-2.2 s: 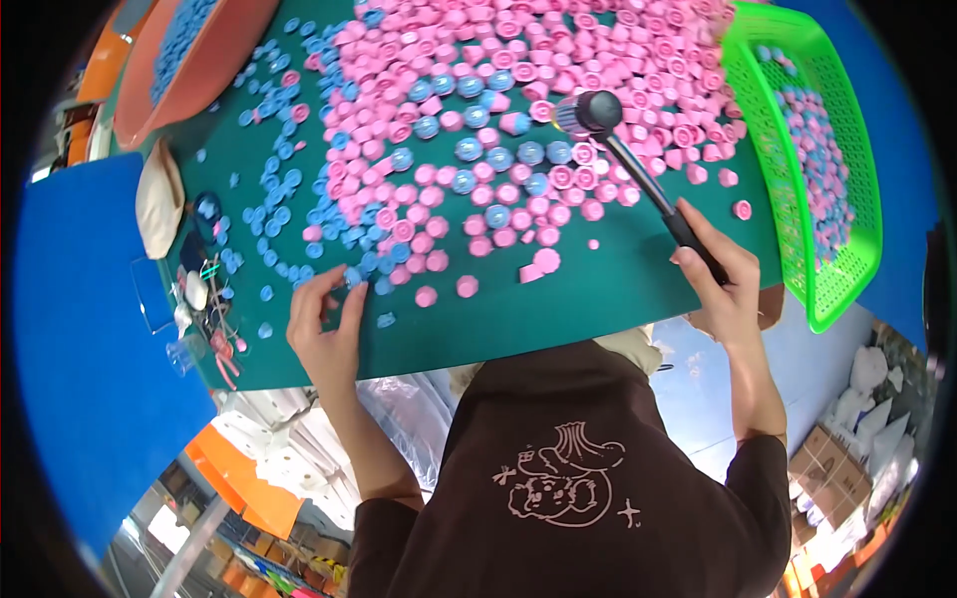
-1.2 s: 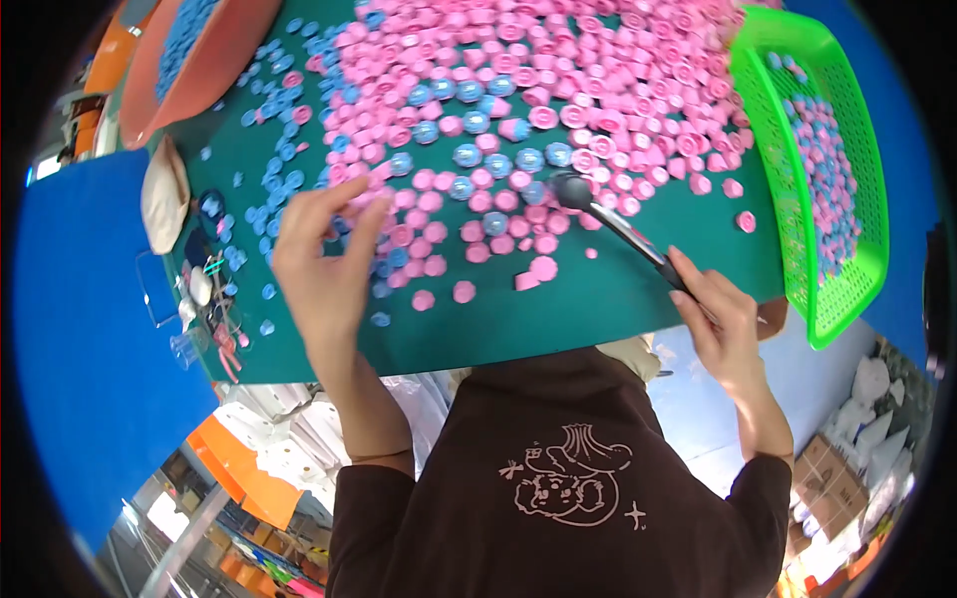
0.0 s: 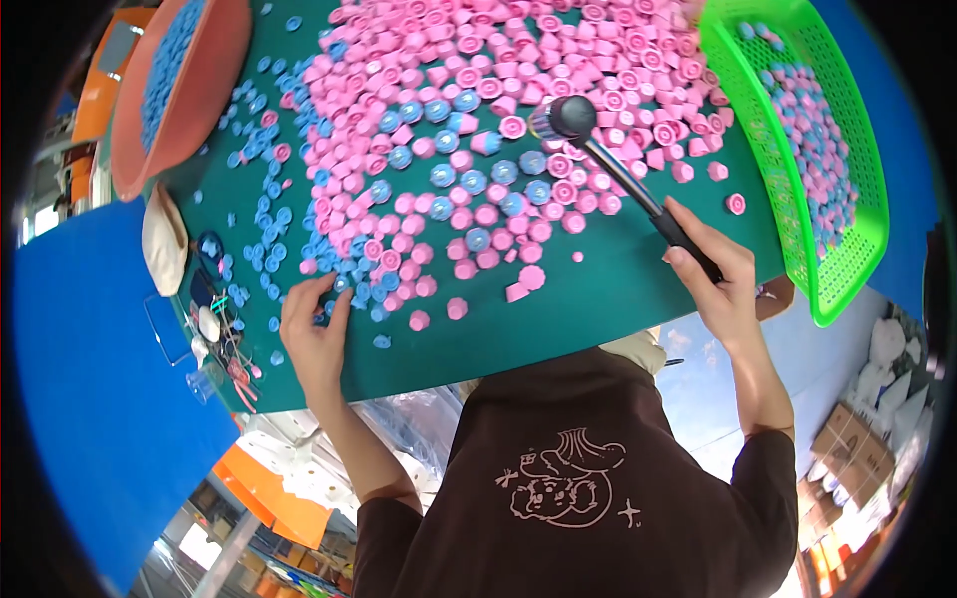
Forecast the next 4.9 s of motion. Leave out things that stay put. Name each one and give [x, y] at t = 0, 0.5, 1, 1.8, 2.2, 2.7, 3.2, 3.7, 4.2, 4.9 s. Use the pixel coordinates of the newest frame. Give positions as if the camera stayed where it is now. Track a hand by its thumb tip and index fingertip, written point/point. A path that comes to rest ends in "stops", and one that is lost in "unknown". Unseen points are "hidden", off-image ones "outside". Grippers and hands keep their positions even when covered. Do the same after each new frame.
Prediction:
black-handled mallet: [625, 178] [620, 174] [586, 160] [614, 160] [624, 159] [646, 169] [627, 162] [619, 151] [628, 155] [660, 169]
small blue plastic cap: [341, 284] [505, 128] [488, 150] stops
small blue plastic cap: hidden hidden hidden [275, 263] [295, 211] [543, 122] stops
left hand: [345, 294]/[330, 280] [505, 144]/[495, 119] [414, 159]/[394, 138] [294, 247]/[279, 246] [316, 221]/[296, 211] [542, 135]/[533, 111] [306, 199]/[292, 189] [291, 218]/[279, 213] [298, 230]/[281, 225] [301, 218]/[292, 211]
right hand: [668, 256]/[668, 203] [664, 243]/[665, 190] [657, 232]/[645, 179] [656, 230]/[654, 180] [667, 236]/[665, 180] [682, 237]/[685, 187] [682, 230]/[676, 178] [662, 226]/[659, 176] [670, 232]/[669, 178] [692, 247]/[696, 196]

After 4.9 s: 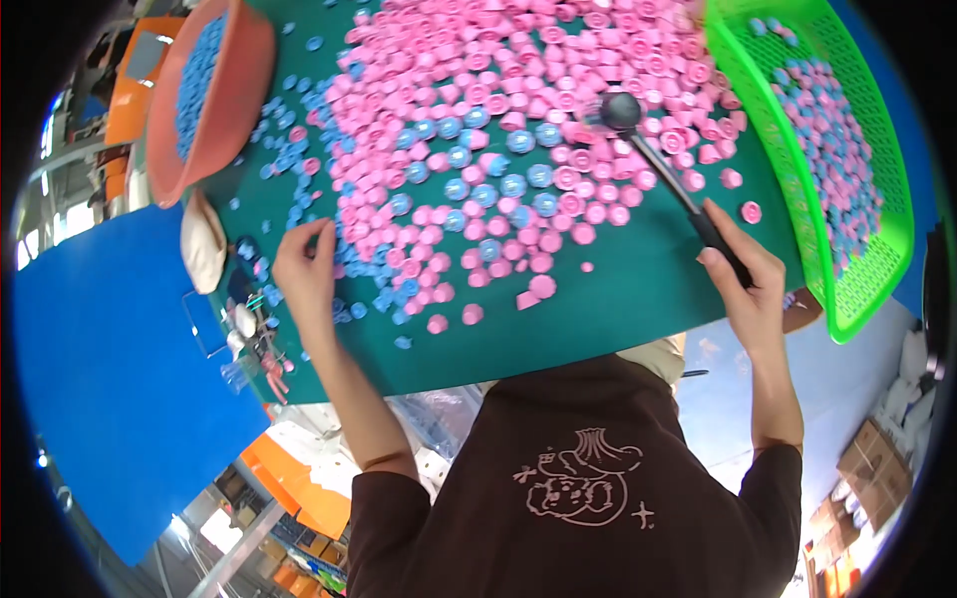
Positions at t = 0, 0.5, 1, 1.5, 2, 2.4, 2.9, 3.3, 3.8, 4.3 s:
black-handled mallet: [667, 176] [652, 177] [650, 177] [656, 200] [664, 226] [683, 173] [658, 199] [671, 228] [667, 238] [710, 189]
small blue plastic cap: hidden [330, 229] [333, 239] [553, 185] stops
small blue plastic cap: hidden hidden hidden hidden hidden [295, 258] [359, 215] [566, 205] stops
left hand: [329, 228]/[321, 222] [331, 240]/[324, 223] [337, 249]/[323, 236] [547, 202]/[539, 175] [515, 190]/[503, 162] [319, 232]/[307, 226] [383, 225]/[363, 207] [572, 219]/[560, 196] [566, 224]/[553, 197] [297, 269]/[290, 267]
right hand: [701, 255]/[704, 203] [687, 252]/[688, 202] [687, 252]/[689, 201] [693, 271]/[696, 218] [696, 286]/[697, 237] [712, 253]/[714, 198] [696, 277]/[698, 225] [701, 297]/[707, 247] [699, 304]/[703, 252] [725, 268]/[731, 217]

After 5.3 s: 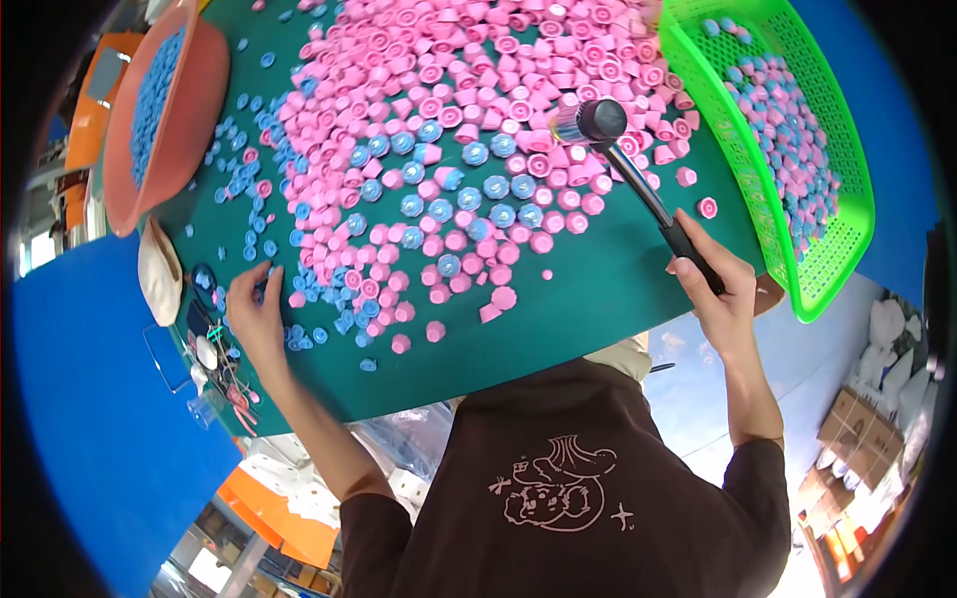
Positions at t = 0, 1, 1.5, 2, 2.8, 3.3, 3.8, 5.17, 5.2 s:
black-handled mallet: [640, 187] [636, 204] [630, 203] [625, 187] [618, 184] [613, 185] [575, 179] [416, 159] [418, 152]
small blue plastic cap: [262, 289] [525, 163] [540, 164] [533, 166] [533, 166] [533, 166] hidden hidden hidden
small blue plastic cap: hidden hidden hidden hidden [276, 327] [282, 286] [344, 196] stops
left hand: [277, 272]/[262, 264] [523, 181]/[508, 155] [535, 180]/[527, 151] [290, 251]/[278, 244] [293, 313]/[282, 306] [292, 291]/[279, 285] [349, 205]/[336, 191] [256, 285]/[246, 279] [253, 285]/[244, 281]
right hand: [674, 263]/[677, 212] [667, 273]/[672, 222] [669, 272]/[671, 223] [668, 261]/[667, 207] [655, 256]/[656, 200] [651, 259]/[653, 204] [621, 249]/[618, 194] [506, 208]/[461, 163] [502, 206]/[463, 158]

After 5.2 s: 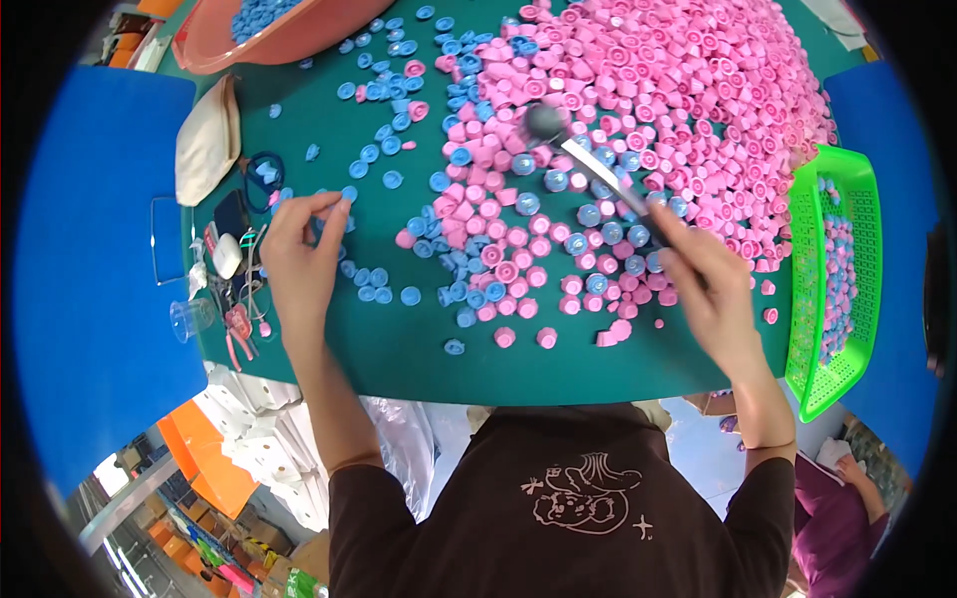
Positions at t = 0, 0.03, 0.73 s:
black-handled mallet: [610, 179] [618, 175] [565, 221]
right hand: [665, 259]/[653, 206] [666, 257]/[658, 204] [609, 298]/[601, 241]

